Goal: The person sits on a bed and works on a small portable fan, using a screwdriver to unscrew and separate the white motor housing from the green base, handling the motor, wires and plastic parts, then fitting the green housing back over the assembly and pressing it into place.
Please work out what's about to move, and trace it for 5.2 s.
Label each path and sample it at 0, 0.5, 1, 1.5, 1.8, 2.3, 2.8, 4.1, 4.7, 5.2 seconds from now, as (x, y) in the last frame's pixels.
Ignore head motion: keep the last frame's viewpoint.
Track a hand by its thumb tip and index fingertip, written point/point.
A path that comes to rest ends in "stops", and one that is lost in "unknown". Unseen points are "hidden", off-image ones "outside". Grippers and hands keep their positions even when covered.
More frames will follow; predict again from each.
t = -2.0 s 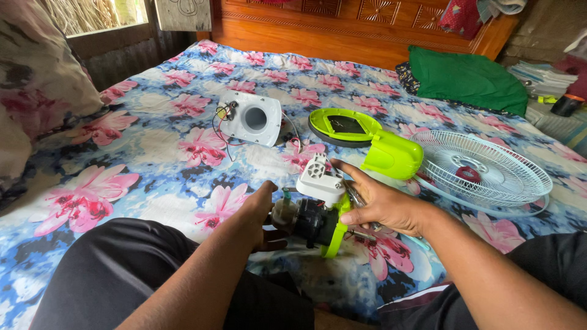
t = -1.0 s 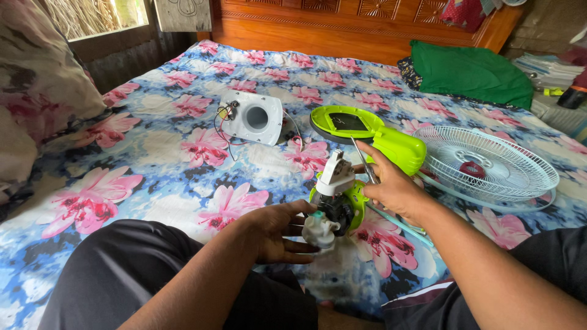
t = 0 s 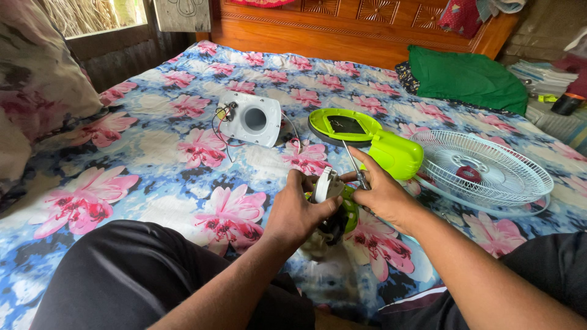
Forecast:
metal screwdriver with clear handle: (360, 176) (355, 173) (363, 173) (377, 185) (369, 187) (369, 187) (365, 189) (371, 193) (371, 197) (371, 199)
left hand: (338, 202)/(307, 183) (334, 202)/(307, 170) (333, 201)/(314, 174) (329, 198)/(320, 179) stops
right hand: (354, 199)/(348, 148) (347, 198)/(346, 146) (358, 179)/(352, 159) (382, 197)/(376, 187) (378, 200)/(369, 189) (378, 197)/(368, 189) (378, 195)/(376, 197) (379, 187)/(374, 205) (372, 195)/(364, 207) (375, 194)/(367, 209)

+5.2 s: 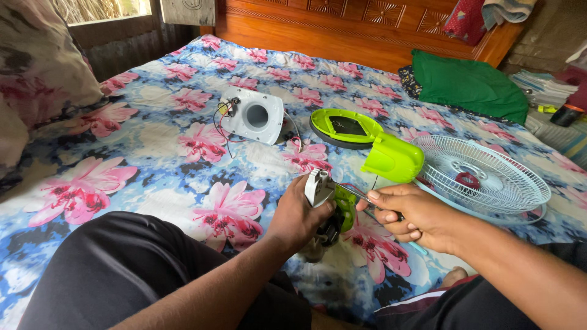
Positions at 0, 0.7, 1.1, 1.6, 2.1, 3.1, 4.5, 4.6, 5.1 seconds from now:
fan motor assembly with white bracket and green plate: (330, 214) (331, 213) (329, 213) (329, 214) (329, 214) (329, 208) (330, 214) (329, 214) (318, 182)
metal screwdriver with clear handle: (371, 201) (371, 202) (369, 201) (368, 202) (364, 200) (374, 191) (368, 189) (367, 188) (387, 179)
left hand: (329, 206)/(323, 182) (330, 204)/(323, 178) (329, 206)/(324, 180) (329, 207)/(325, 182) (330, 207)/(325, 184) (334, 200)/(327, 182) (325, 219)/(336, 234) (327, 220)/(337, 232) (314, 185)/(325, 197)
right hand: (375, 196)/(366, 211) (371, 194)/(364, 207) (370, 195)/(364, 211) (364, 196)/(360, 210) (362, 199)/(355, 210) (357, 198)/(361, 204) (348, 191)/(354, 191) (351, 194)/(354, 197) (371, 177)/(367, 179)

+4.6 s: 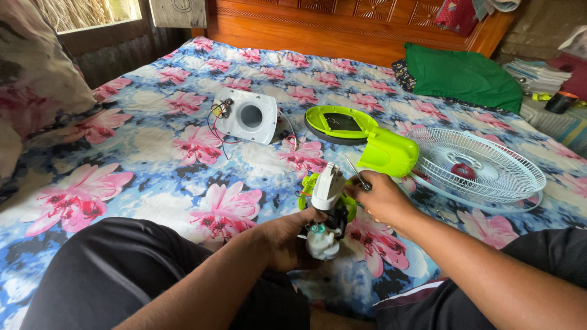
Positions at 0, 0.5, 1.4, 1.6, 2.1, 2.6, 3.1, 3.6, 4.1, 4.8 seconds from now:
fan motor assembly with white bracket and green plate: (327, 211) (313, 180) (280, 177) (281, 177) (287, 179) (291, 181) stops
metal screwdriver with clear handle: (363, 183) (383, 173) (351, 183) (348, 180) (354, 197) (338, 230) (337, 232) (341, 227) stops
left hand: (325, 216)/(335, 229) (309, 183)/(321, 194) (291, 182)/(294, 188) (291, 182)/(295, 188) (299, 190)/(301, 194) (306, 196)/(296, 204) (310, 198)/(291, 205) (312, 198)/(289, 203) (313, 199)/(286, 204) (313, 196)/(266, 192)
right hand: (348, 190)/(351, 193) (367, 172)/(363, 174) (341, 187)/(340, 180) (338, 186)/(341, 181) (331, 190)/(332, 190) (321, 207)/(318, 208) (317, 209)/(318, 211) (314, 210)/(318, 216) stops

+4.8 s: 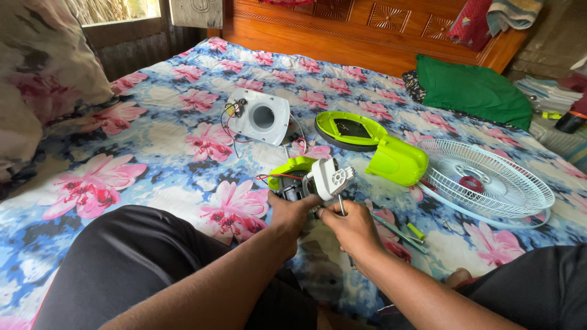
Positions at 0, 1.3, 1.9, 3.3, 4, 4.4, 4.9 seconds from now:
metal screwdriver with clear handle: (347, 230) (352, 237) (360, 224) (362, 239) (354, 238) stops
left hand: (321, 199)/(274, 192) (314, 197)/(282, 195) (317, 198)/(285, 187) (320, 201)/(288, 177) (320, 204)/(288, 178) (320, 211)/(290, 182) (320, 209)/(291, 184)
right hand: (319, 212)/(324, 220) (327, 216)/(332, 222) (364, 230)/(353, 222) (361, 231)/(355, 240) (354, 242)/(347, 236) (348, 253)/(347, 248) (348, 252)/(343, 243)

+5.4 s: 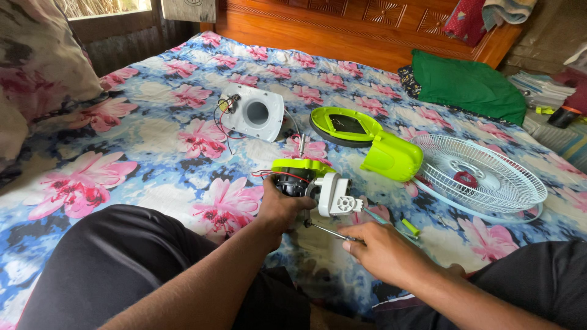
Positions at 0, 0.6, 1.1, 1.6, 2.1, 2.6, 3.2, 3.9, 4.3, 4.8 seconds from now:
metal screwdriver with clear handle: (350, 239) (351, 238) (348, 244) (350, 252) (348, 248) (347, 240) (352, 246) (352, 248) (352, 255) (366, 259)
right hand: (345, 244)/(338, 241) (343, 244)/(342, 239) (343, 248)/(341, 247) (340, 246)/(338, 255) (342, 242)/(332, 250) (340, 245)/(338, 242) (344, 239)/(339, 247) (343, 241)/(336, 250) (340, 244)/(333, 257) (345, 243)/(352, 249)

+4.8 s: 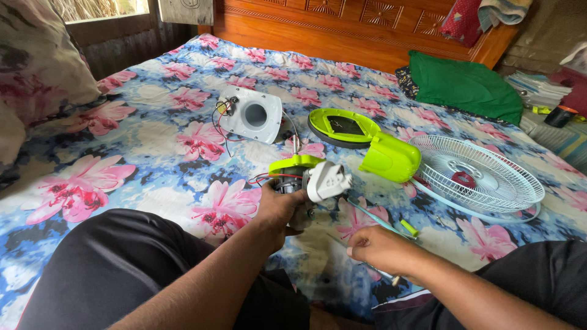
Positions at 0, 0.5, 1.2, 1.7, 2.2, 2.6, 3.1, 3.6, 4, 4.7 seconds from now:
fan motor assembly with white bracket and green plate: (300, 183) (314, 195) (314, 198) (314, 193) (320, 203) (319, 201) (307, 189) (296, 178) (297, 175) (300, 171)
left hand: (312, 194)/(285, 185) (319, 189)/(324, 202) (320, 191)/(326, 212) (328, 207)/(283, 182) (328, 227)/(288, 186) (328, 226)/(285, 185) (319, 196)/(298, 195) (287, 169)/(313, 179) (290, 171)/(317, 177) (291, 166)/(319, 180)
right hand: (344, 244)/(351, 251) (321, 223)/(326, 207) (319, 228)/(320, 218) (369, 180)/(349, 195) (341, 208)/(344, 208) (339, 210)/(347, 203) (351, 199)/(341, 213) (334, 215)/(330, 217) (336, 210)/(332, 214) (340, 204)/(340, 217)

